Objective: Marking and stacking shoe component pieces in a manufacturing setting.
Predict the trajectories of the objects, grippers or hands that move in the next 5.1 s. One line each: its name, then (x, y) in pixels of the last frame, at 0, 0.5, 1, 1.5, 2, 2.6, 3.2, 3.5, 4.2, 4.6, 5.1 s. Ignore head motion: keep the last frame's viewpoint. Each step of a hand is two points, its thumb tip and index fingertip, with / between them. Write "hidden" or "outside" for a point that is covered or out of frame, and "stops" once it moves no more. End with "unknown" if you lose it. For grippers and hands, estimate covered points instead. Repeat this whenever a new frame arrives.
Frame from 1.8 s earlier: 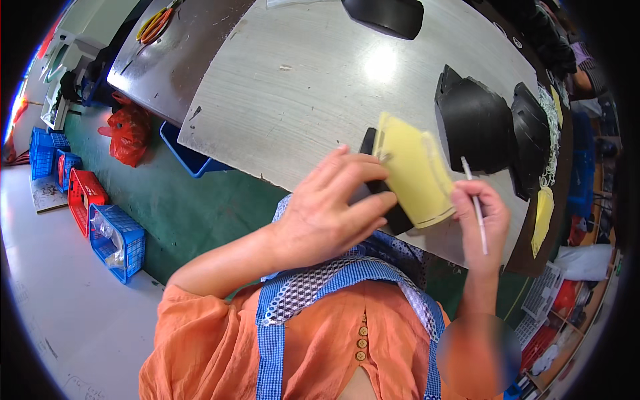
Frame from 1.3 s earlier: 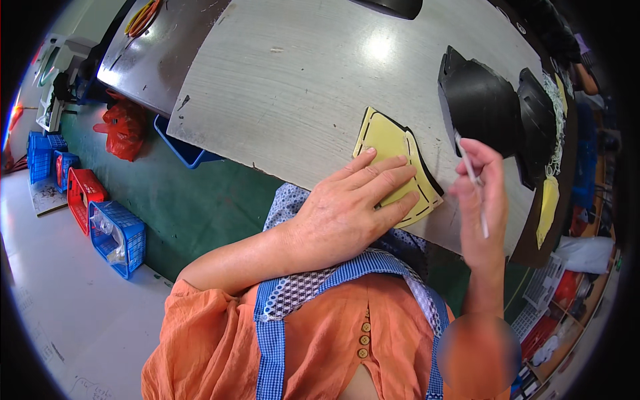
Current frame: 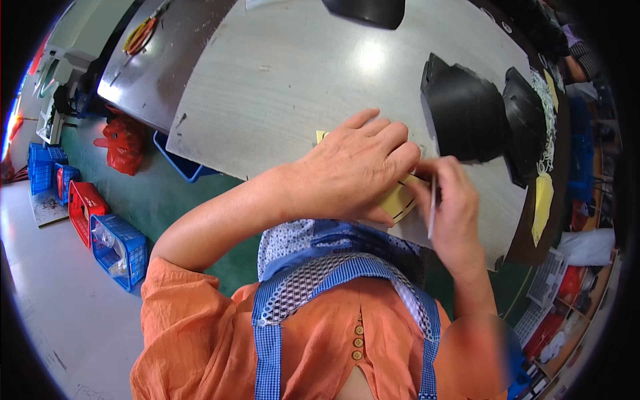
yellow slotted template: (397, 198) (474, 121) (380, 163) (372, 156) (378, 159) (463, 110) (379, 169) (379, 167) (380, 166) (389, 178) (393, 199)
thin white marking pen: (433, 205) (522, 183) (440, 200) (391, 98) (447, 216) (512, 159) (447, 214) (451, 197) (445, 180) (472, 205) (429, 210)
black shoe piece: hidden (366, 80) (364, 123) hidden hidden (445, 114) hidden hidden hidden hidden hidden
black shoe piece: hidden hidden hidden hidden hidden (361, 1) (375, 131) (377, 129) hidden hidden hidden
left hand: (388, 203)/(407, 166) (342, 156)/(361, 93) (388, 217)/(401, 191) (380, 219)/(393, 201) (383, 218)/(394, 193) (370, 67)/(370, 13) (381, 226)/(399, 202) (374, 225)/(396, 202) (374, 223)/(393, 201) (379, 208)/(388, 197) (380, 206)/(408, 170)
right hand: (426, 179)/(429, 165) (509, 159)/(504, 159) (423, 183)/(427, 174) (367, 107)/(367, 114) (416, 200)/(416, 204) (497, 137)/(498, 137) (424, 195)/(427, 186) (427, 184)/(440, 162) (423, 169)/(420, 175) (439, 204)/(433, 211) (412, 193)/(422, 181)

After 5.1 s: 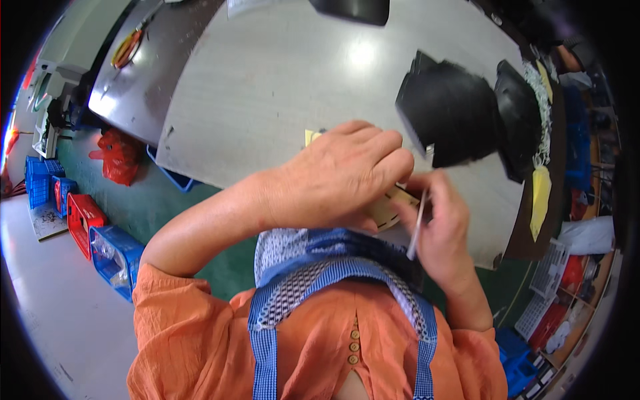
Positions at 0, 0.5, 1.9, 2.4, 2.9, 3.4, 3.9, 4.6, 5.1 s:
yellow slotted template: (383, 205) (436, 102) (362, 159) (364, 160) (391, 188) (471, 102) (361, 162) (358, 156) (372, 165)
thin white marking pen: (420, 215) (485, 139) (445, 144) (421, 125) (463, 173) (522, 164) (434, 195) (411, 111) (459, 172)
black shoe piece: hidden hidden hidden hidden hidden (345, 116) (345, 125) (368, 139) (383, 148)
small pile of black shoe pieces: hidden (358, 5) (300, 49) stops
left hand: (371, 213)/(397, 175) (378, 0)/outside (375, 214)/(383, 189) (376, 214)/(382, 195) (380, 207)/(389, 172) (325, 190)/(335, 137) (378, 216)/(390, 190) (371, 215)/(382, 196) (377, 210)/(384, 181)
right hand: (402, 198)/(412, 185) (463, 127)/(478, 128) (416, 134)/(410, 134) (397, 125)/(393, 132) (426, 171)/(421, 169) (501, 143)/(499, 141) (412, 180)/(414, 168) (378, 119)/(376, 127) (419, 177)/(418, 179)

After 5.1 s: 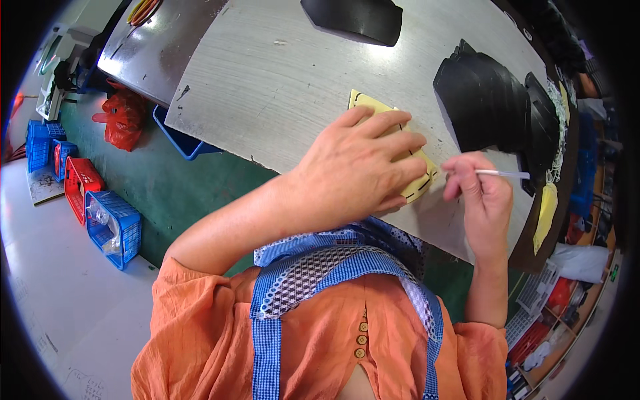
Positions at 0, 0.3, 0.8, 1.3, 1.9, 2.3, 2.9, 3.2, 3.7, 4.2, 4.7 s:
yellow slotted template: (402, 150) (420, 122) (402, 156) (389, 137) (387, 137) (409, 165) (437, 144) (384, 143) (354, 124) (370, 136) (328, 76)
thin white marking pen: (487, 172) (482, 171) (472, 204) (464, 120) (479, 165) (465, 164) (498, 203) (448, 193) (385, 97) (465, 162) (483, 182)
black shoe piece: hidden (351, 5) (374, 105) hidden hidden hidden hidden hidden hidden hidden hidden
black shoe piece: hidden hidden (354, 9) (354, 9) (354, 9) (354, 9) (379, 142) (341, 110) (355, 123) (368, 134) (380, 146)
left hand: (400, 198)/(414, 168) (381, 117)/(394, 47) (387, 209)/(404, 177) (395, 199)/(411, 172) (398, 196)/(407, 172) (399, 187)/(420, 140) (358, 206)/(379, 161) (387, 195)/(403, 169) (378, 191)/(393, 171) (380, 190)/(393, 168) (343, 127)/(345, 79)
right hand: (449, 170)/(445, 172) (463, 142)/(472, 142) (447, 178)/(448, 171) (420, 113)/(412, 113) (445, 161)/(443, 170) (438, 151)/(445, 146) (479, 176)/(476, 170) (427, 170)/(433, 157) (362, 94)/(360, 97) (430, 157)/(426, 165) (466, 167)/(444, 168)

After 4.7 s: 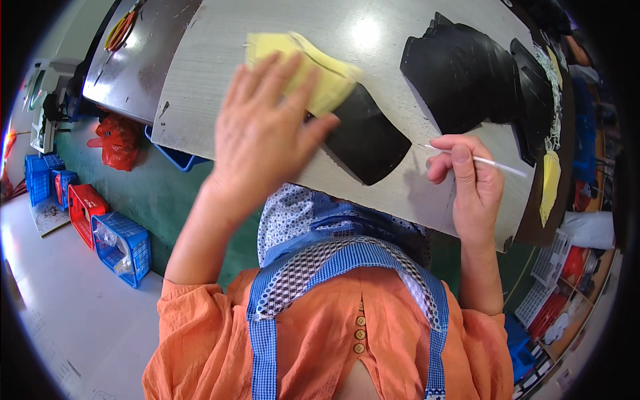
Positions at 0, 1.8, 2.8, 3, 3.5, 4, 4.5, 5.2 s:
yellow slotted template: (302, 72) (223, 22) stops
thin white marking pen: (476, 159) (464, 86) (528, 101) (547, 68) (545, 119) (540, 124) (544, 131) (539, 149)
stack of black shoe pieces: (458, 75) (435, 101) (447, 126) (493, 181) (518, 171) (517, 172) (514, 178) (505, 183)
stack of black shoe pieces: (533, 97) (533, 97) (533, 97) (518, 102) (507, 109) (509, 104) (511, 112) (511, 103)
left hand: (322, 122)/(316, 72) (421, 103)/(485, 38) (411, 135)/(457, 107) (459, 172)/(497, 156) (489, 164)/(517, 146) (487, 163)/(514, 143) (479, 169)/(512, 148) (469, 177)/(505, 153)
right hand: (455, 145)/(432, 149) (436, 114)/(467, 86) (515, 82)/(509, 66) (540, 63)/(538, 55) (530, 113)/(537, 100) (525, 119)/(537, 106) (526, 124)/(522, 116) (518, 149)/(542, 117)

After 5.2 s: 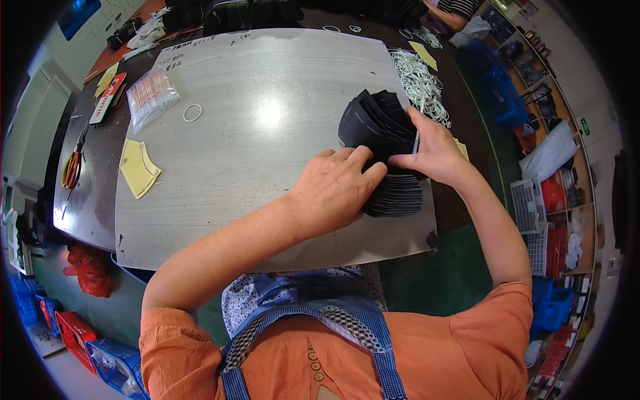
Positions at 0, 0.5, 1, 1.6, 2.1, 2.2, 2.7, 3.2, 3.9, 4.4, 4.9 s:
thin white marking pen: (416, 143) (421, 137) (425, 145) (380, 129) (388, 180) (382, 185) hidden hidden (406, 123) hidden hidden
stack of black shoe pieces: (390, 194) (380, 211) (388, 207) (315, 116) (308, 115) (316, 118) (314, 139) (313, 138) (314, 151) (303, 136) (311, 173)
stack of black shoe pieces: (376, 122) (382, 143) (373, 143) (356, 138) (346, 135) (350, 133) (335, 148) (320, 158) (338, 166) (329, 152) (305, 189)
white rubber band: hidden hidden hidden hidden hidden hidden hidden hidden (442, 129) (435, 130) (399, 141)
left hand: (355, 208)/(375, 171) (343, 218)/(366, 186) (346, 216)/(363, 184) (326, 149)/(287, 112) (320, 169)/(285, 85) (322, 168)/(292, 85) (314, 175)/(288, 83) (310, 175)/(279, 88) (286, 181)/(299, 112) (287, 162)/(279, 97) (272, 202)/(316, 159)
right hand: (393, 158)/(407, 114) (403, 164)/(404, 122) (396, 176)/(394, 131) (339, 156)/(367, 102) (353, 176)/(365, 140) (351, 179)/(360, 143) (355, 89)/(341, 72) (334, 89)/(314, 81) (387, 114)/(384, 108) (443, 131)/(442, 132) (349, 168)/(347, 146)

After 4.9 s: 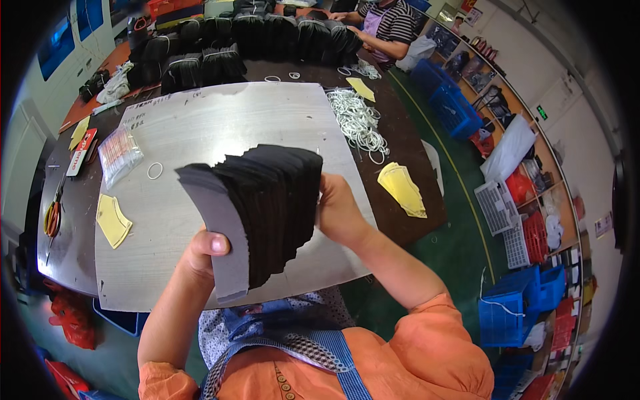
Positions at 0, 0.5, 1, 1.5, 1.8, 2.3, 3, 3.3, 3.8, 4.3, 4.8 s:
thin white marking pen: hidden hidden (296, 246) (271, 237) (334, 202) (315, 230) (405, 224) (398, 147) (293, 205) (275, 263) (254, 224)
stack of black shoe pieces: (255, 215) (234, 230) (178, 189) (265, 303) (242, 230) (219, 195) (250, 234) (237, 223) (226, 243) (176, 200) (236, 289)
stack of black shoe pieces: (235, 225) (213, 244) (173, 198) (262, 315) (243, 243) (211, 198) (253, 252) (242, 238) (206, 256) (176, 210) (242, 298)
white rubber band: (335, 176) (285, 200) (223, 231) (231, 295) (210, 235) (228, 210) hidden hidden hidden hidden hidden
white rubber band: hidden hidden hidden hidden hidden hidden (377, 156) (380, 156) (305, 177) (178, 221) (204, 279)
left hand: (222, 241)/(259, 203) (199, 278)/(231, 228) (173, 221)/(180, 181) (234, 339)/(264, 267) (235, 270)/(237, 198) (203, 205)/(216, 189) (228, 265)/(240, 186) (222, 251)/(216, 184) (195, 278)/(230, 240) (174, 227)/(165, 169) (220, 312)/(226, 243)
right hand: (290, 207)/(285, 188) (284, 214)/(279, 215) (267, 259)/(262, 248) (242, 250)/(246, 248) (304, 208)/(306, 207) (279, 233)/(279, 236) (383, 222)/(379, 216) (379, 156)/(382, 156) (262, 200)/(258, 201) (258, 275)/(259, 265) (227, 232)/(241, 230)

